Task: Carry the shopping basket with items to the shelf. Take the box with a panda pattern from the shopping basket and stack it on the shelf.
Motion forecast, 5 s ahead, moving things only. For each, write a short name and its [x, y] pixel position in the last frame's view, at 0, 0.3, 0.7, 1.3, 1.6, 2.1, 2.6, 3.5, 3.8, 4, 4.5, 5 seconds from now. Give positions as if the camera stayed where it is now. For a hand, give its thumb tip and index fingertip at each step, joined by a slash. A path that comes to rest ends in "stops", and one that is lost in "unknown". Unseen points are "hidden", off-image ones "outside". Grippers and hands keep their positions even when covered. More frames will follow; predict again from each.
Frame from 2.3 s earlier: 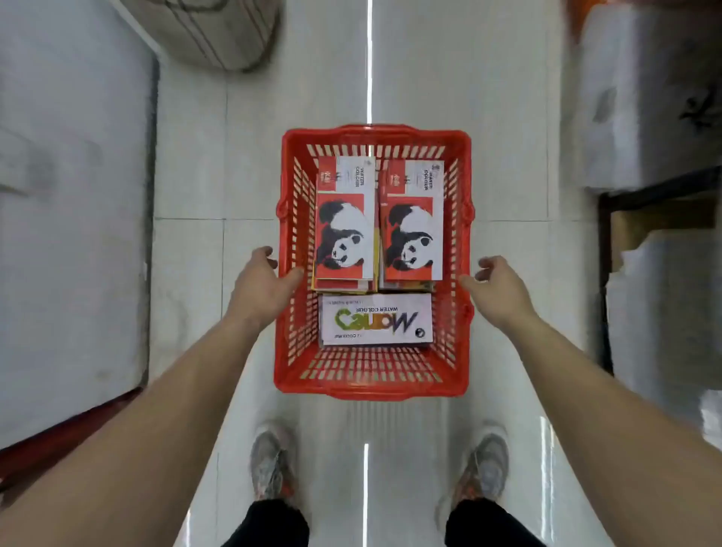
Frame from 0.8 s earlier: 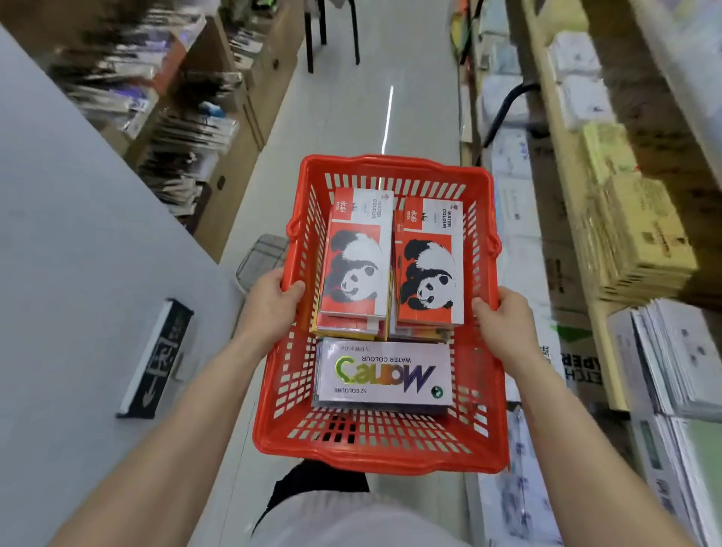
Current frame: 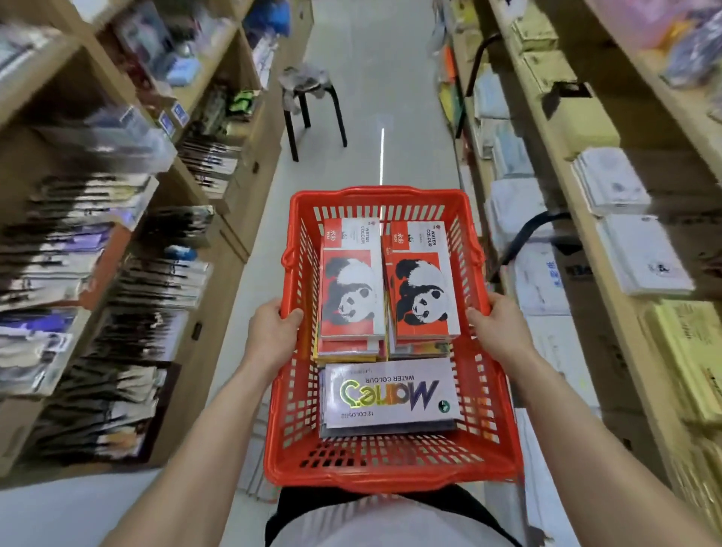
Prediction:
red plastic shopping basket: [388, 336] [353, 207] [318, 100] [307, 31] [296, 14] [297, 18] [300, 40] [298, 27] [297, 27] [298, 29] [299, 31] [300, 34]
stack of panda watercolour boxes: [351, 280] [351, 280] [351, 280] [351, 280] [351, 280] [351, 280] [351, 280] [286, 32] [283, 33] [282, 28] [282, 30] [282, 16]
left hand: [297, 306]/[304, 307] [278, 191]/[284, 192] [260, 88]/[264, 87] [263, 24]/[265, 25] [258, 9]/[260, 6] [267, 11]/[269, 10] [272, 35]/[273, 35] [269, 26]/[270, 17] [269, 27]/[269, 17] [269, 27]/[269, 19] stops
right hand: [468, 307]/[464, 303] [418, 179]/[411, 176] [368, 78]/[362, 73] [344, 15]/[340, 17] [329, 1]/[325, 1] [324, 12]/[323, 12] [323, 30]/[322, 31] [285, 33]/[293, 33] [283, 34]/[291, 34] [280, 26]/[292, 32] [282, 28]/[292, 32] [283, 17]/[289, 14]

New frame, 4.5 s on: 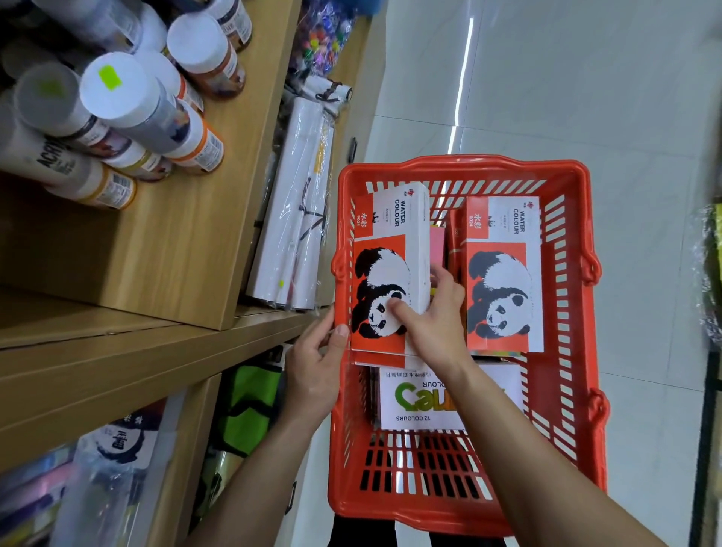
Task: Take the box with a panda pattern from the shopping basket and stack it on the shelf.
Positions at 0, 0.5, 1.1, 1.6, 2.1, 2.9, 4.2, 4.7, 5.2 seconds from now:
red plastic shopping basket: [467, 347] [463, 347] [447, 344] stops
stack of panda watercolour boxes: [388, 271] [403, 285] [668, 382] [655, 379] [656, 374] hidden hidden hidden outside
stack of panda watercolour boxes: [503, 275] [503, 275] [483, 274] [484, 274] [479, 274] outside hidden hidden hidden
left hand: [344, 321]/[344, 297] [342, 325]/[348, 304] [501, 304]/[465, 268] [507, 299]/[465, 257] [511, 308]/[472, 240] unknown
right hand: [392, 301]/[422, 263] [411, 311]/[434, 261] [681, 418]/[703, 371] [679, 418]/[696, 367] [687, 414]/outside unknown

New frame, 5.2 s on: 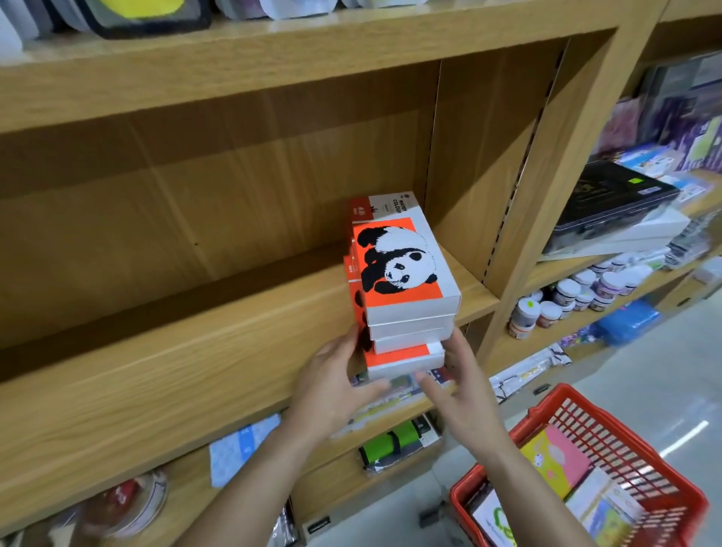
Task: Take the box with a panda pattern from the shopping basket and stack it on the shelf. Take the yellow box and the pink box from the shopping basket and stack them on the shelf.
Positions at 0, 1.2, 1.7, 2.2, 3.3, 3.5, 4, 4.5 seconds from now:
stack of panda watercolour boxes: [404, 347] [422, 259] stops
stack of panda watercolour boxes: [400, 259] [419, 212] stops
stack of yellow and pink paint boxes: [553, 460] [553, 460] [553, 460] [543, 468] stops
left hand: [392, 384]/[367, 318] [460, 434]/[459, 394] [513, 480]/[505, 456] [525, 430]/[529, 421] [527, 428]/[537, 420] stops
right hand: [419, 367]/[436, 318] [520, 424]/[541, 392] outside/[618, 546] [573, 459]/[592, 456] [560, 458]/[578, 449] [561, 452]/[576, 450] [555, 452]/[582, 451] [539, 462]/[575, 463]

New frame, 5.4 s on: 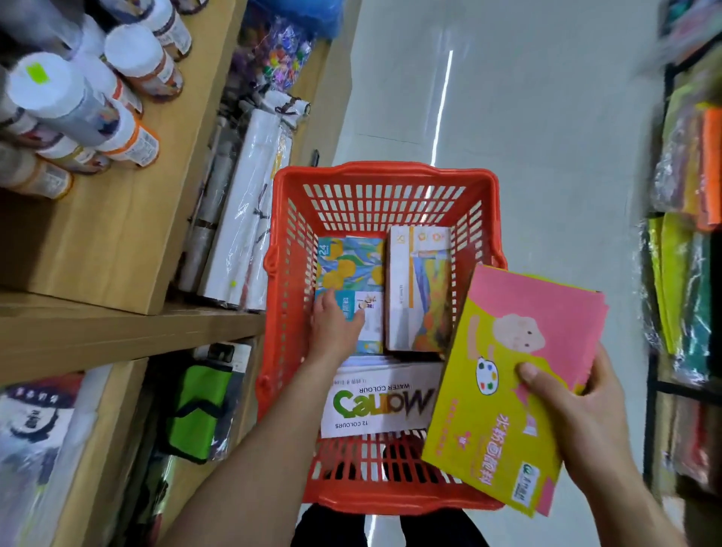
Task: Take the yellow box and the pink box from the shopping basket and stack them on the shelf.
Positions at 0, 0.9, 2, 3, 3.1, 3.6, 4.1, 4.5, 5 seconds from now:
stack of yellow and pink paint boxes: [517, 387] [504, 396] [499, 437] hidden hidden hidden hidden hidden hidden
blue floral paint box: [350, 291] [353, 293] [280, 288] hidden hidden hidden hidden hidden hidden
left hand: [360, 309]/[331, 288] [373, 320]/[321, 291] [270, 353]/[265, 303] unknown
right hand: [523, 375]/[544, 336] [516, 384]/[531, 345] [494, 377]/[518, 316] unknown

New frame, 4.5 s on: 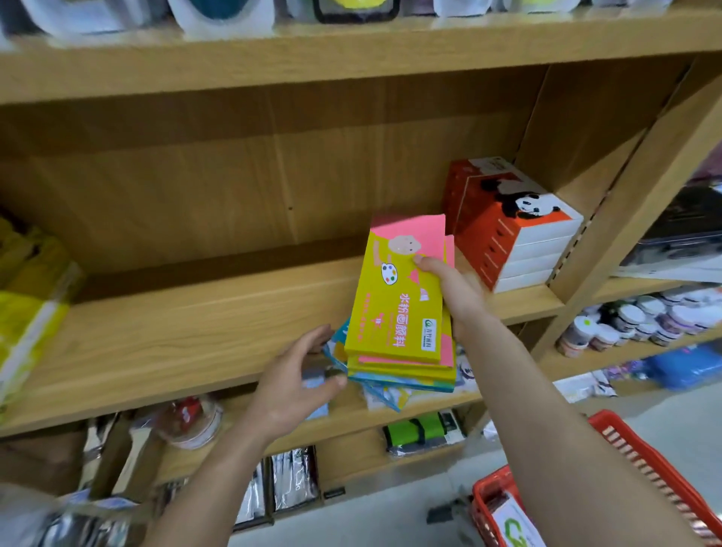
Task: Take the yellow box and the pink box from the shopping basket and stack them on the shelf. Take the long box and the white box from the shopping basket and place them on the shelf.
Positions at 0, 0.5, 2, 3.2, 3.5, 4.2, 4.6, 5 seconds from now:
stack of yellow and pink paint boxes: [400, 295] [412, 300] [438, 244] stops
blue floral paint box: [355, 367] [380, 379] [436, 294] stops
long white boxes with colourful landscape art: [648, 535] [648, 535] [648, 535] outside outside [639, 501] [585, 455] [553, 455]
white Marie's watercolour box: [516, 527] [516, 527] [516, 527] [516, 527] [516, 527] [516, 527] outside outside
left hand: [347, 382]/[332, 328] [383, 374]/[356, 321] [420, 310]/[410, 284] outside/[585, 515] outside/[584, 528] [608, 509]/[631, 475] [549, 465]/[550, 420] [515, 470]/[508, 432]
right hand: [410, 267]/[413, 270] [450, 293]/[442, 304] [478, 334]/[494, 307] outside outside outside [552, 529]/[563, 533] outside/[545, 541]

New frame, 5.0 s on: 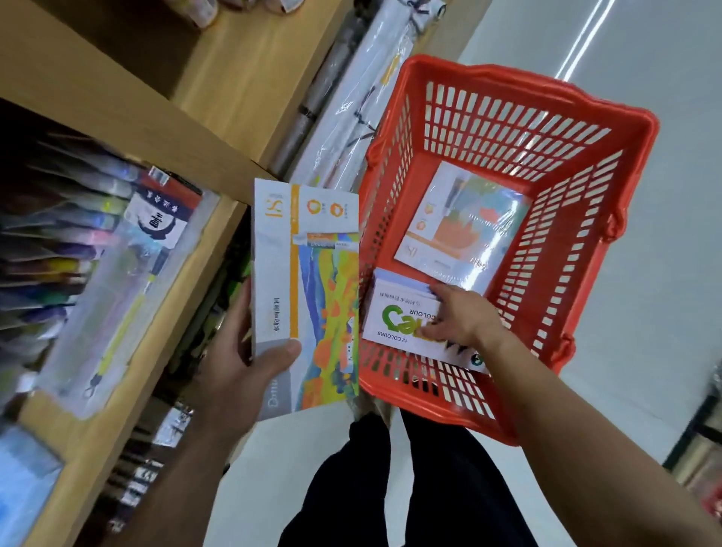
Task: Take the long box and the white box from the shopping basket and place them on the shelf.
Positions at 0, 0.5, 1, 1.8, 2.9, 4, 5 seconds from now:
long white boxes with colourful landscape art: [307, 297] [321, 288] [325, 279] hidden hidden hidden hidden
white Marie's watercolour box: [426, 325] [433, 326] [436, 337] [454, 315] hidden hidden hidden
left hand: [293, 346]/[263, 279] [315, 335]/[282, 274] [319, 333]/[287, 272] [163, 463]/[65, 330] unknown
right hand: [414, 332]/[432, 288] [415, 347]/[432, 288] [419, 346]/[430, 304] [432, 335]/[479, 279] unknown

